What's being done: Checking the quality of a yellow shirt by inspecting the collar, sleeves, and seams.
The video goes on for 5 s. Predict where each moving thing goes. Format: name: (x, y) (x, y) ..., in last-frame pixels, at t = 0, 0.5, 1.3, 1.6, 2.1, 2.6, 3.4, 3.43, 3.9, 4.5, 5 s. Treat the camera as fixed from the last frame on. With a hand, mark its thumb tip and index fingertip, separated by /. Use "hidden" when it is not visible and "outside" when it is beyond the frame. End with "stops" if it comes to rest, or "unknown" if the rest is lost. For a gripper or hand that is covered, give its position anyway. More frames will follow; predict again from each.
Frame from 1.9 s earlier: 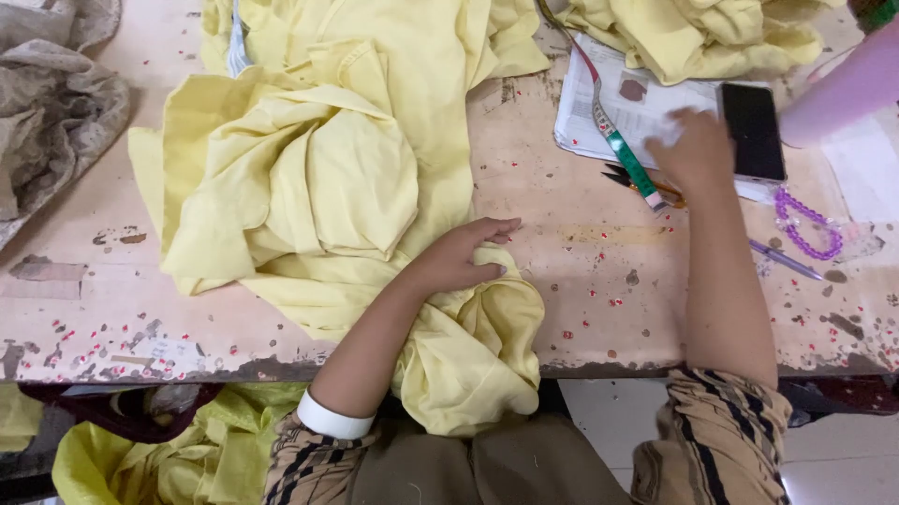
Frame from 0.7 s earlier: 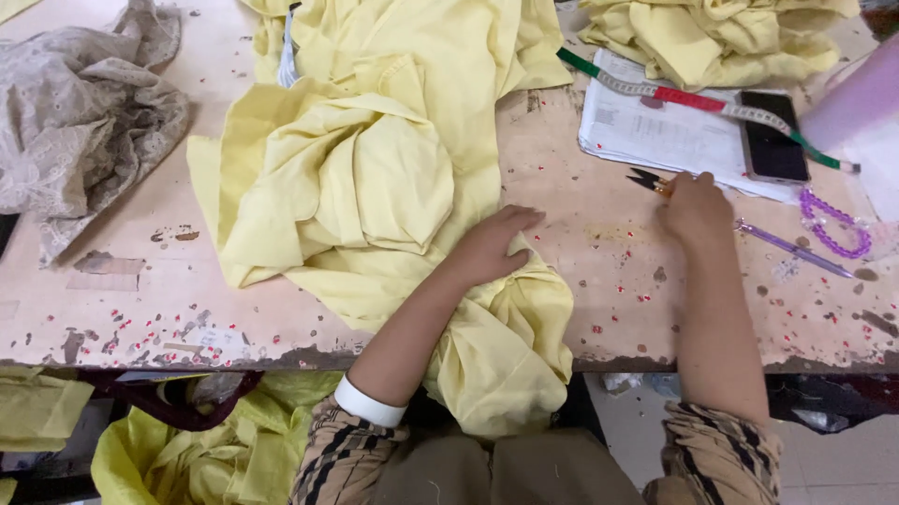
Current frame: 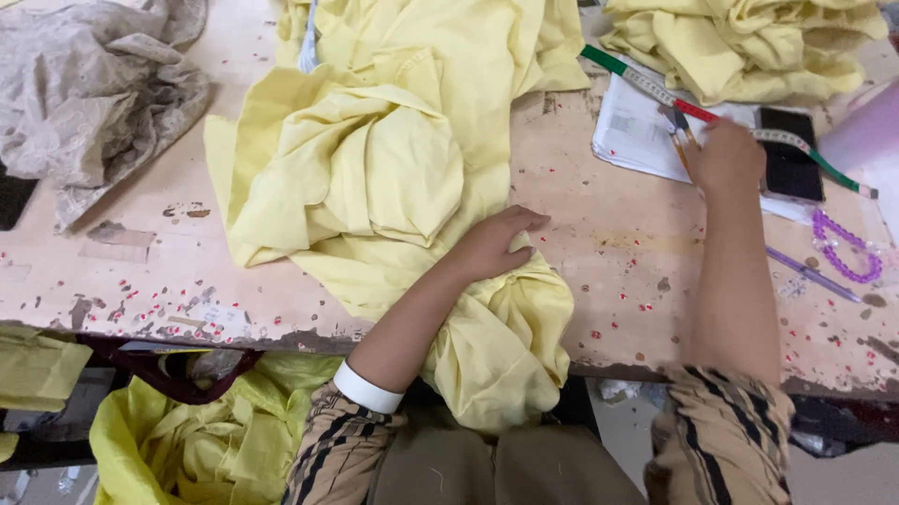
multicolored measuring tape: (709, 118) (729, 126) (556, 169) (547, 184) (541, 202) (596, 122) (686, 110) stops
orange thread snips: (684, 135) (629, 169) (629, 169) (629, 169) (629, 169) (627, 167) (626, 164) (629, 161) hidden hidden hidden
black smartphone: (791, 154) (819, 171) (796, 154) stops
yellow collared shirt: (485, 323) (485, 323) (485, 323) (485, 323) (485, 323) (485, 323) (485, 323) (485, 323) (485, 323) (482, 263) (555, 263)
bundled yellow garment: (344, 166) (344, 166) (344, 166) (344, 166) (344, 166) (344, 166) (344, 166) (344, 166) (344, 166) (311, 85) (273, 134)
left hand: (531, 250)/(547, 220) (533, 252)/(550, 224) (537, 251)/(556, 195) (511, 195)/(510, 197) (496, 190)/(492, 174) (508, 196)/(500, 156) (512, 212)/(529, 184) (512, 213)/(529, 186) (502, 199)/(519, 190) (303, 107)/(268, 61) (433, 166)/(408, 100)
right hand: (683, 139)/(704, 133) (753, 150)/(768, 141) (563, 281)/(556, 290) (537, 242)/(534, 163) (564, 256)/(556, 252) (590, 133)/(594, 116) (639, 179)/(627, 161) (642, 175)/(632, 159) (668, 133)/(670, 111) (577, 228)/(582, 193) (590, 315)/(567, 272)

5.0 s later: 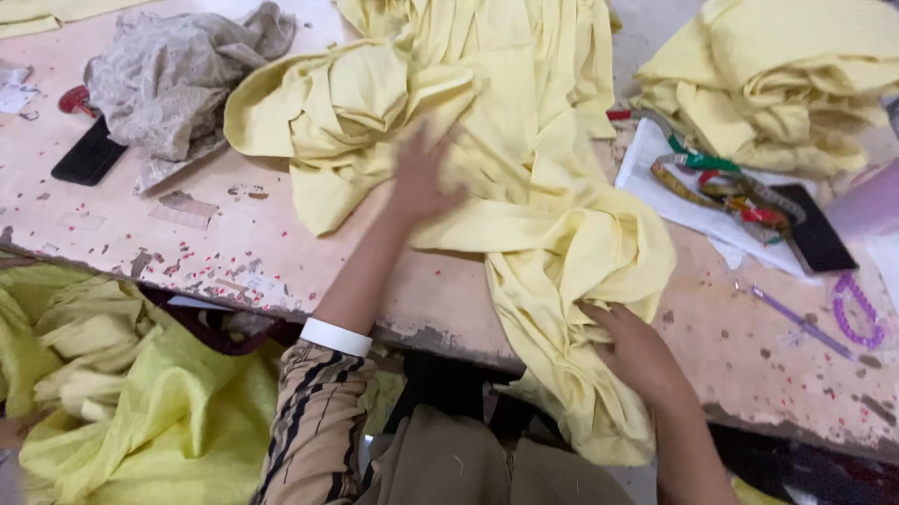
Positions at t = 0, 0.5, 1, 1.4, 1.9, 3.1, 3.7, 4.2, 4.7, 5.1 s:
yellow collared shirt: (569, 288) (571, 255) (545, 350) (529, 328) (510, 326) (427, 289) (415, 263) (523, 335) (516, 353) (500, 343)
left hand: (468, 187)/(457, 127) (478, 304)/(456, 308) (466, 301)/(467, 284) (418, 263)/(412, 219) (472, 276)/(442, 242) (311, 218)/(304, 180) (256, 193)/(262, 124) (374, 234)/(387, 225) (437, 341)/(445, 299) (374, 280)/(359, 278)
right hand: (596, 344)/(578, 302) (706, 106)/(735, 98) (604, 279)/(620, 264) (681, 213)/(666, 213) (554, 230)/(541, 211) (581, 189)/(601, 174) (591, 141)/(587, 147) (727, 182)/(723, 172) (596, 387)/(577, 345) (591, 276)/(605, 262)

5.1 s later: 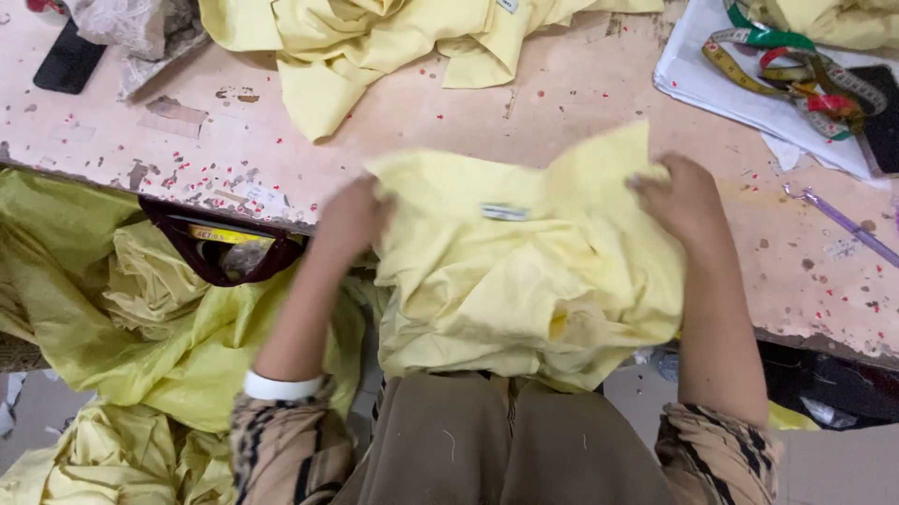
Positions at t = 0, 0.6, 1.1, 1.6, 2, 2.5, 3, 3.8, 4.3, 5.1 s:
yellow collared shirt: (523, 260) (514, 151) (517, 245) (521, 266) (522, 257) (524, 254) (524, 251) (537, 274) (537, 250) (541, 247)
left hand: (383, 193)/(368, 192) (244, 26)/outside (450, 198)/(457, 158) (493, 179)/(490, 140) (504, 186)/(492, 136) (497, 191)/(492, 143) (499, 202)/(494, 137) (407, 203)/(399, 192) (382, 172)/(397, 177) (365, 151)/(371, 179)
right hand: (632, 182)/(649, 167) outside (626, 238)/(641, 188) (556, 202)/(573, 156) (517, 193)/(531, 189) (529, 198)/(548, 193) (630, 220)/(667, 196) (688, 250)/(693, 235) (734, 220)/(699, 214) (753, 204)/(737, 215)

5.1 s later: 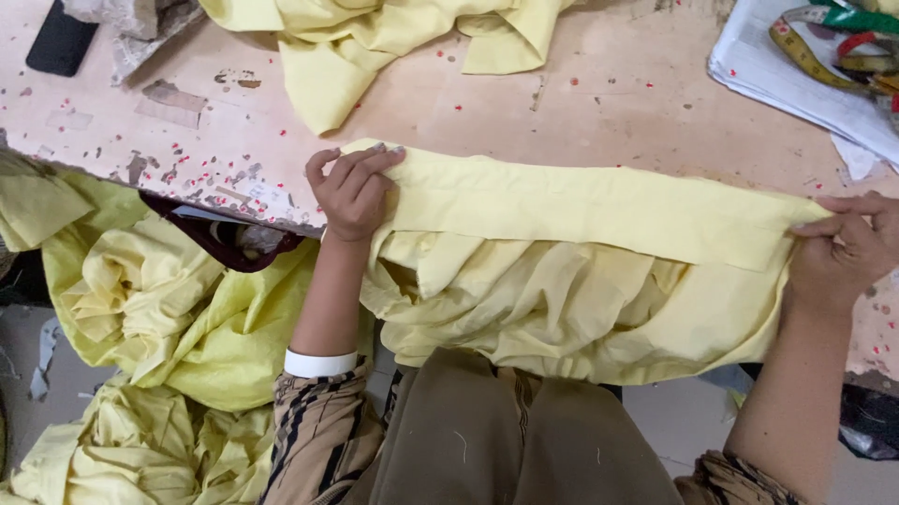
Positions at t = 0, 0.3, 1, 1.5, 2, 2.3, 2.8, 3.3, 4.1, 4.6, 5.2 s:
yellow collared shirt: (569, 267) (568, 267) (563, 265) (571, 269) (577, 263) (576, 260) (565, 264) (568, 266) (571, 247) (573, 248) (562, 261)
left hand: (373, 160)/(381, 190) (367, 161)/(374, 191) (413, 162)/(418, 155) (392, 179)/(407, 175) (383, 162)/(392, 184) (393, 168)/(404, 178) (414, 159)/(412, 181) (416, 163)/(415, 180) (417, 150)/(409, 145) (404, 151)/(400, 141) (405, 165)/(404, 157)
right hand: (821, 222)/(800, 234) (815, 236)/(811, 240) (788, 242)/(764, 211) (777, 201)/(780, 193) (803, 193)/(809, 198) (823, 206)/(814, 194) (815, 191)/(815, 193) (808, 198)/(811, 194) (780, 204)/(794, 187) (783, 206)/(796, 193) (763, 212)/(772, 205)

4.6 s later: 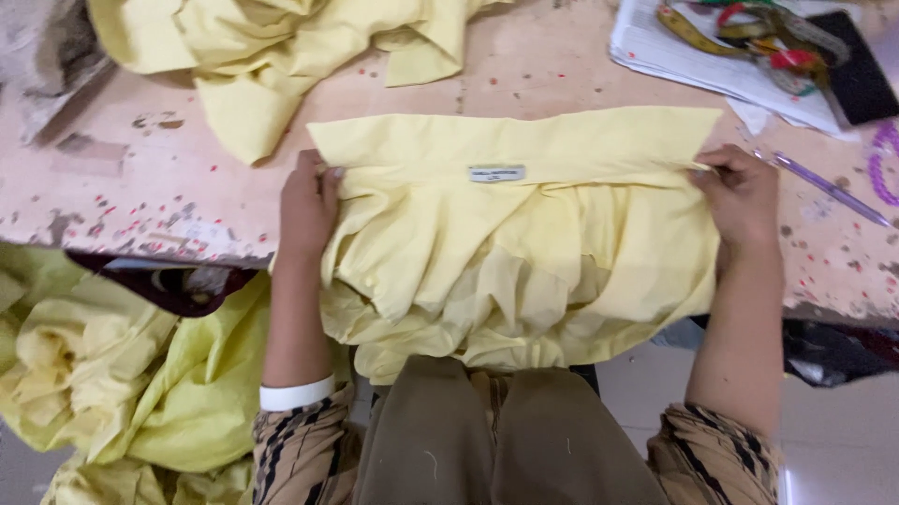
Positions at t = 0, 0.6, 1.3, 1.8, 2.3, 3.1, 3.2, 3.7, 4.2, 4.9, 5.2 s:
yellow collared shirt: (513, 238) (500, 254) (494, 254) (502, 252) (513, 236) (488, 202) stops
yellow collared shirt: hidden hidden hidden hidden hidden outside outside outside (522, 9) outside outside
left hand: (333, 170)/(328, 162) (336, 183)/(334, 176) (337, 182)/(332, 172) (342, 147)/(337, 143) (474, 115)/(477, 71) (485, 121)/(496, 97) (484, 119)/(494, 97) (456, 65)/(437, 19) (450, 48)/(382, 16) (493, 109)/(491, 56) (415, 39)/(428, 41)
right hand: (689, 170)/(696, 157) (675, 179)/(681, 172) (670, 180)/(676, 171) (691, 168)/(699, 160) (706, 160)/(734, 131) outside outside outside outside outside outside

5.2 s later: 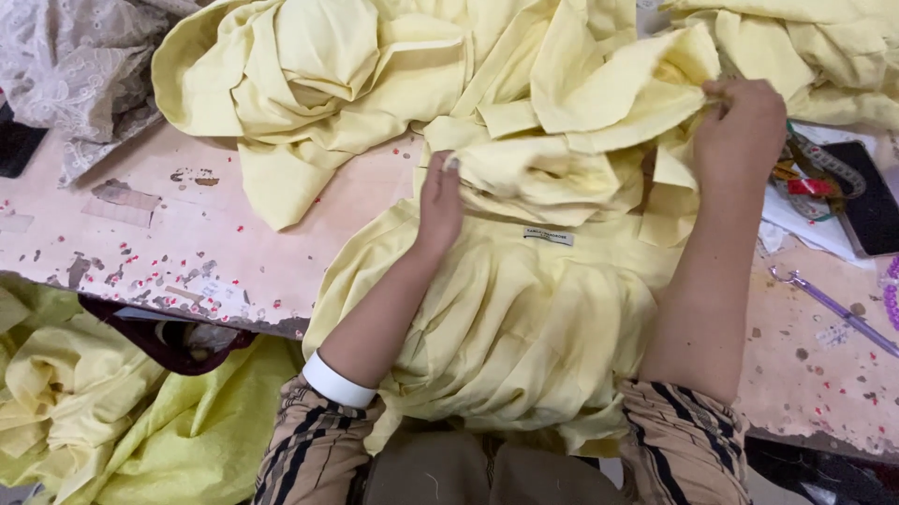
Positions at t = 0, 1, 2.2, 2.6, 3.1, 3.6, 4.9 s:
yellow collared shirt: (583, 126) (558, 157) (552, 156) (558, 158) (557, 160) (540, 148) (563, 148)
left hand: (455, 163)/(467, 164) (428, 156)/(422, 138) (412, 152)/(400, 140) (424, 152)/(420, 138) (431, 154)/(424, 142) (389, 148)/(365, 139) (453, 186)/(445, 190)
right hand: (727, 111)/(707, 83) (555, 146)/(540, 121) (531, 141)/(529, 113) (533, 142)/(544, 102) (529, 163)/(537, 127) (542, 145)/(542, 142) (548, 138)/(552, 168)

